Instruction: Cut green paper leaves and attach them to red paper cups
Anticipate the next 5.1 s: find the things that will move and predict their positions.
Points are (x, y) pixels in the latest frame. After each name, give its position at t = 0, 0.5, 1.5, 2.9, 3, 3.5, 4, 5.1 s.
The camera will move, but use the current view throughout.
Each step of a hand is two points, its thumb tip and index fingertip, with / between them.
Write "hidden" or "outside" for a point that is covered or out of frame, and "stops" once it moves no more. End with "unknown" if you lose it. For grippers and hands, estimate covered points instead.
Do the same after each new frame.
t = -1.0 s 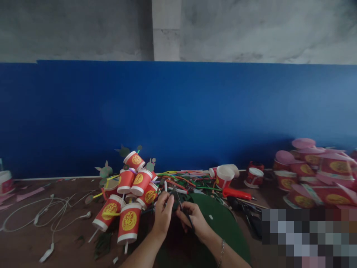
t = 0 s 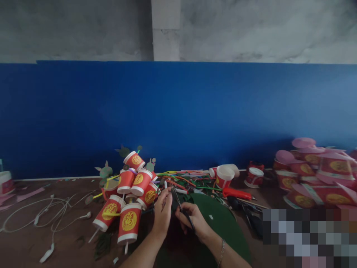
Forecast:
black-handled scissors: (181, 208) (181, 208) (196, 200) (198, 202) (198, 202) (192, 200) (185, 205) (184, 205)
small dark green paper piece: (174, 199) (174, 200) (184, 202) (187, 197) (185, 197) (169, 186) (173, 192) (173, 193)
left hand: (172, 194)/(173, 193) (172, 194)/(170, 204) (181, 207)/(180, 212) (177, 204)/(184, 196) (176, 202)/(179, 190) (171, 192)/(170, 195) (177, 197)/(175, 201) (179, 198)/(176, 202)
right hand: (173, 213)/(178, 216) (174, 214)/(178, 217) (188, 196)/(189, 200) (191, 195)/(194, 192) (190, 197)/(193, 192) (183, 201)/(185, 200) (176, 210)/(179, 211) (176, 210)/(180, 211)

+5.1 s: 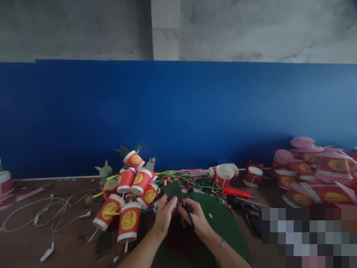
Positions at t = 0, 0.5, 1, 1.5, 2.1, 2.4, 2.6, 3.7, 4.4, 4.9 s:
left hand: (178, 197)/(176, 201) (179, 197)/(177, 199) (177, 196)/(176, 206) (177, 196)/(175, 206) (176, 196)/(174, 205) (177, 197)/(173, 207) (176, 196)/(171, 207) (175, 194)/(171, 204) (173, 194)/(172, 205) (170, 193)/(171, 202)

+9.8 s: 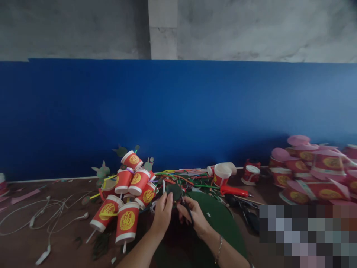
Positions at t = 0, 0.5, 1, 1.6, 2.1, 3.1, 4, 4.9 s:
right hand: (176, 206)/(178, 207) (175, 206)/(179, 209) (175, 207)/(178, 208) (175, 206)/(179, 211) (175, 206)/(178, 207) (176, 205)/(178, 192) stops

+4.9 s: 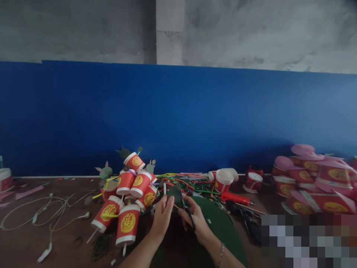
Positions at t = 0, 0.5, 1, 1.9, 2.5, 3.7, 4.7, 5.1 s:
right hand: (177, 208)/(179, 198) (176, 210)/(178, 200) (177, 209)/(179, 200) (177, 209)/(179, 201) (177, 210)/(178, 201) (177, 210)/(179, 210) (175, 212)/(179, 216) (175, 212)/(178, 216)

